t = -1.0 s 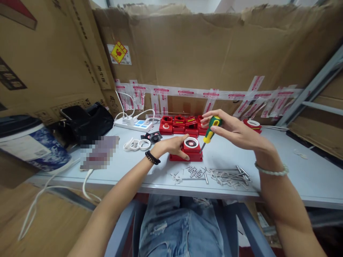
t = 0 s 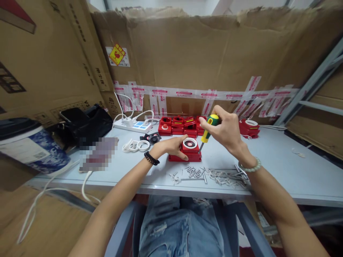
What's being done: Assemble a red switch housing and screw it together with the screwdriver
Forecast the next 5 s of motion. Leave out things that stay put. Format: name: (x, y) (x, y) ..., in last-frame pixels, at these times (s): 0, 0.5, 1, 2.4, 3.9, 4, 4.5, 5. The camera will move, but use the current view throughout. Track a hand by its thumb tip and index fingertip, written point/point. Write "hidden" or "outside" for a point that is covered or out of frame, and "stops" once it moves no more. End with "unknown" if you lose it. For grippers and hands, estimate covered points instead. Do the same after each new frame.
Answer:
green and yellow screwdriver: (207, 133) (206, 133) (205, 132) (211, 131) (224, 129) stops
right hand: (200, 118)/(210, 122) (204, 129)/(201, 123) (200, 120)/(212, 123) (210, 114)/(214, 118) (227, 108)/(231, 114) (226, 109)/(230, 114) (223, 110)/(228, 115) (223, 111)/(227, 115)

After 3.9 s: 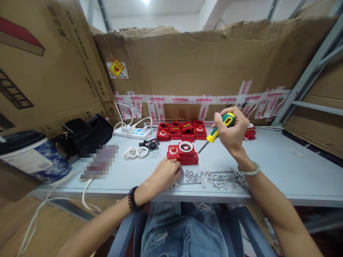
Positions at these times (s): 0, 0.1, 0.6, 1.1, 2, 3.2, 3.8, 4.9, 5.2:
green and yellow screwdriver: (215, 133) (215, 133) (214, 133) (214, 134) (214, 133) (215, 135) (216, 138) (217, 137) (223, 130)
small silver screw: hidden hidden hidden hidden hidden (190, 151) (189, 151) (188, 149) (191, 142)
left hand: (180, 170)/(180, 172) (181, 172)/(182, 172) (184, 174)/(184, 177) (183, 174)/(182, 176) (185, 171)/(185, 172) (189, 153)/(190, 153) (188, 151)/(190, 153) (189, 151)/(187, 149) (190, 149)/(188, 140)
right hand: (216, 114)/(221, 118) (216, 114)/(220, 119) (213, 115)/(218, 120) (213, 116)/(217, 120) (212, 117)/(217, 120) (221, 116)/(225, 123) (225, 123)/(229, 128) (226, 121)/(229, 126) (233, 113)/(236, 118)

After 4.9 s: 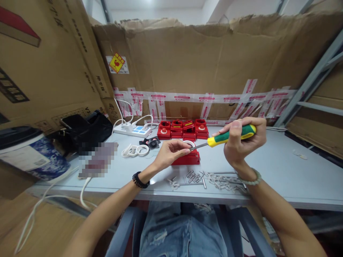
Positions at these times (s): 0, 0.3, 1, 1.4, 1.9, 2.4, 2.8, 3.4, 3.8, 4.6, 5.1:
green and yellow screwdriver: (223, 138) (229, 130) (211, 127) (209, 127) (208, 128) (199, 128) (199, 128) (198, 129) (198, 129) (198, 130) (201, 130)
small silver screw: (190, 149) (194, 141) (196, 146) hidden hidden hidden hidden hidden hidden hidden hidden
left hand: (192, 151)/(190, 149) (193, 148)/(191, 140) (187, 163)/(188, 144) stops
right hand: (234, 121)/(237, 126) (242, 113)/(244, 118) (212, 111)/(216, 114) (210, 113)/(212, 116) (208, 114)/(211, 117) (198, 119)/(194, 113) (197, 116)/(193, 113) (193, 118)/(195, 115) (194, 117)/(194, 113) (196, 118)/(192, 112) (199, 119)/(198, 114)

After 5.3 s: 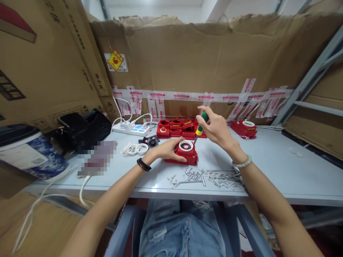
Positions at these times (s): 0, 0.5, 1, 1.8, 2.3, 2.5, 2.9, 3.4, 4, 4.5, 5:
green and yellow screwdriver: (200, 128) (198, 127) (196, 128) (199, 128) (199, 128) (198, 128) (201, 128) (198, 128) (206, 122) (211, 131) (200, 140)
left hand: (187, 162)/(188, 143) (187, 161)/(187, 143) (187, 162)/(188, 143) (187, 162)/(187, 143) (187, 162)/(188, 144) (187, 162)/(188, 143) (187, 161)/(187, 144) (187, 162)/(188, 143) (187, 162)/(187, 143) (186, 154)/(184, 134) (188, 159)/(180, 135)
right hand: (198, 116)/(198, 111) (196, 118)/(194, 109) (194, 118)/(193, 113) (190, 116)/(198, 118) (197, 124)/(196, 118) (192, 119)/(202, 119) (201, 122)/(198, 114) (193, 117)/(198, 118) (205, 111)/(210, 113) (208, 116)/(213, 118) (194, 127)/(200, 129)

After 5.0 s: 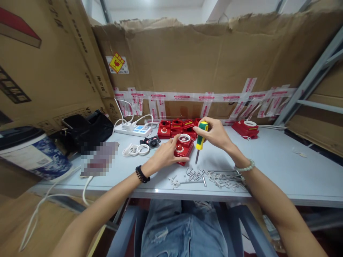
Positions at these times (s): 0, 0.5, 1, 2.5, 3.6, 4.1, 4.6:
green and yellow screwdriver: (200, 141) (196, 144) (203, 133) (201, 132) (199, 133) stops
left hand: (189, 159)/(181, 136) (185, 160)/(182, 137) (186, 163)/(188, 136) (180, 156)/(185, 139) stops
right hand: (194, 127)/(200, 129) (190, 132)/(197, 134) (202, 116)/(209, 120) (200, 117)/(206, 119) (194, 123)/(200, 124) stops

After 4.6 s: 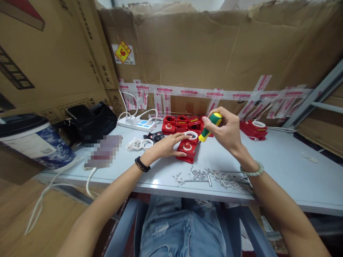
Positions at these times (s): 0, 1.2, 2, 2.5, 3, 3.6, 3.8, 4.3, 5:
green and yellow screwdriver: (206, 131) (199, 130) (202, 128) (202, 130) (203, 132) (203, 130) (202, 130) (201, 129) (203, 131)
left hand: (187, 155)/(191, 136) (203, 137)/(197, 133) (201, 136)/(199, 131) (202, 136)/(200, 132) (206, 139)/(201, 133) (204, 138)/(197, 136) (201, 137)/(201, 135) (200, 136)/(199, 134) (198, 142)/(202, 131)
right hand: (204, 119)/(209, 121) (194, 122)/(194, 116) (198, 122)/(200, 114) (197, 124)/(200, 117) (198, 122)/(198, 117) (197, 121)/(201, 119) (202, 124)/(197, 115) (203, 124)/(196, 112) (196, 121)/(207, 124)

